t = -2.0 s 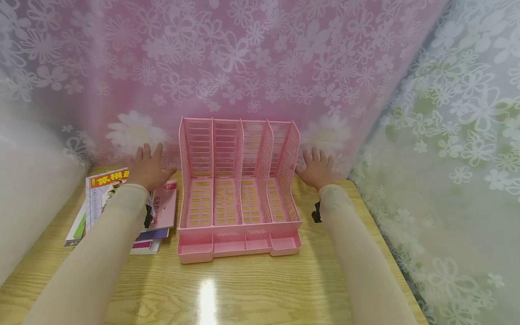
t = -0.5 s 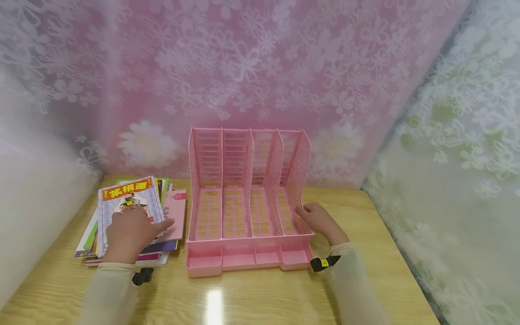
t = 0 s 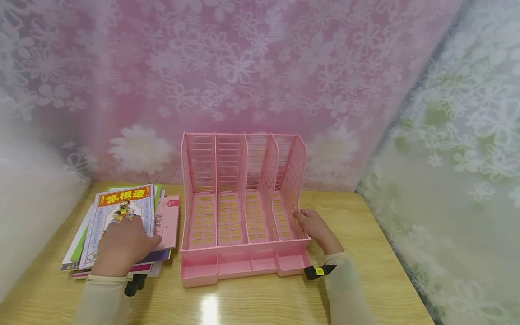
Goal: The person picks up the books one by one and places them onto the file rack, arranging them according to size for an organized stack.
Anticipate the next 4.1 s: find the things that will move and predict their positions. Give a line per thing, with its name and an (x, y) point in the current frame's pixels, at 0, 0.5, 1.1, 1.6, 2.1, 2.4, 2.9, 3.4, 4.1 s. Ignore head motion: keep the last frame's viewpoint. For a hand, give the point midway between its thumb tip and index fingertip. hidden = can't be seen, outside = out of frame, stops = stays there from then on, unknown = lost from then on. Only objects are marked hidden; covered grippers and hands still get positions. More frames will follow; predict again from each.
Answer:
lavender book with red title banner: (119, 224) (128, 223) (130, 227) (129, 226) (129, 226) (127, 223) (142, 218) (128, 171) (117, 191)
left hand: (156, 236) (151, 236) (158, 241) (158, 239) (156, 238) (152, 237) (141, 228) (103, 190) (132, 208)

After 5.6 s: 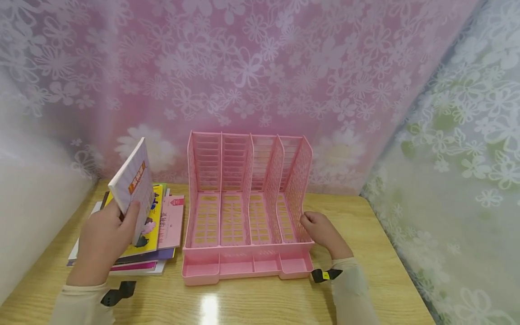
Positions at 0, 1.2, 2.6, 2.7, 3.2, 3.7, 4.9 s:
lavender book with red title banner: (137, 188) (138, 186) (138, 176) (139, 175) (144, 176) (190, 183) (213, 191)
left hand: (142, 201) (146, 198) (143, 194) (145, 194) (153, 197) (197, 202) (219, 206)

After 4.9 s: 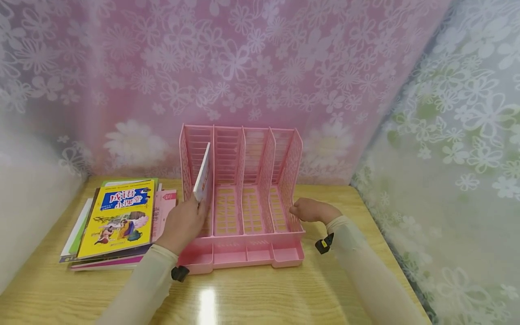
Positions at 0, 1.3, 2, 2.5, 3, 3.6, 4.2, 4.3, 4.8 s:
left hand: (211, 199) (203, 199) (192, 211) (193, 207) (164, 202) (156, 223) (154, 218) stops

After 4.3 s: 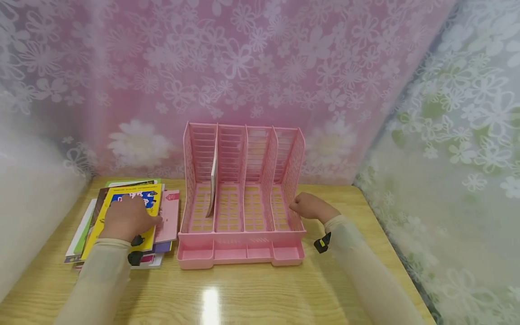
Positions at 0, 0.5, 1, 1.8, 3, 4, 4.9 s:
yellow book: (123, 219) (123, 218) (125, 219) (139, 201) (137, 195) (148, 185) (142, 188)
left hand: (157, 217) (159, 217) (157, 219) (147, 201) (140, 197) (151, 186) (149, 190)

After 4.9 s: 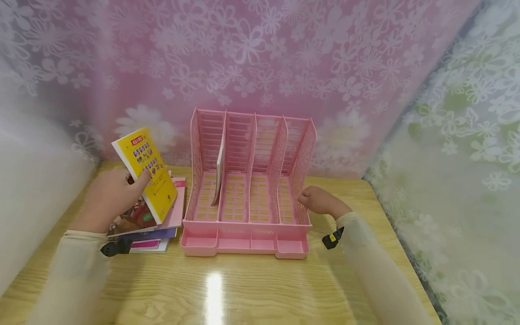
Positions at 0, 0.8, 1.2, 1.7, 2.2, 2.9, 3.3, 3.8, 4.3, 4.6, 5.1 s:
yellow book: (148, 176) (142, 171) (146, 151) (180, 158) (195, 166) (203, 178) (204, 179) (203, 183) (203, 183) (204, 182) (209, 177)
left hand: (155, 179) (146, 175) (152, 163) (188, 170) (201, 176) (205, 189) (207, 192) (206, 202) (206, 185) (208, 184) (209, 166)

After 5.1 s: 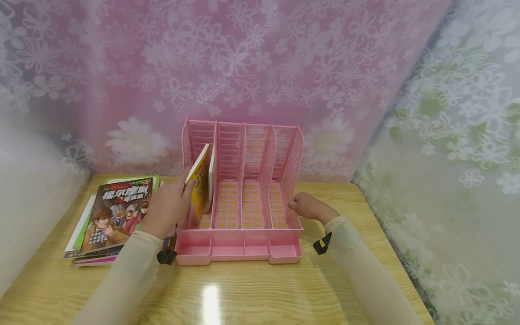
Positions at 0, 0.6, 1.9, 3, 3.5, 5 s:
left hand: (201, 174) (209, 169) (189, 208) (189, 214) (153, 210) (155, 215)

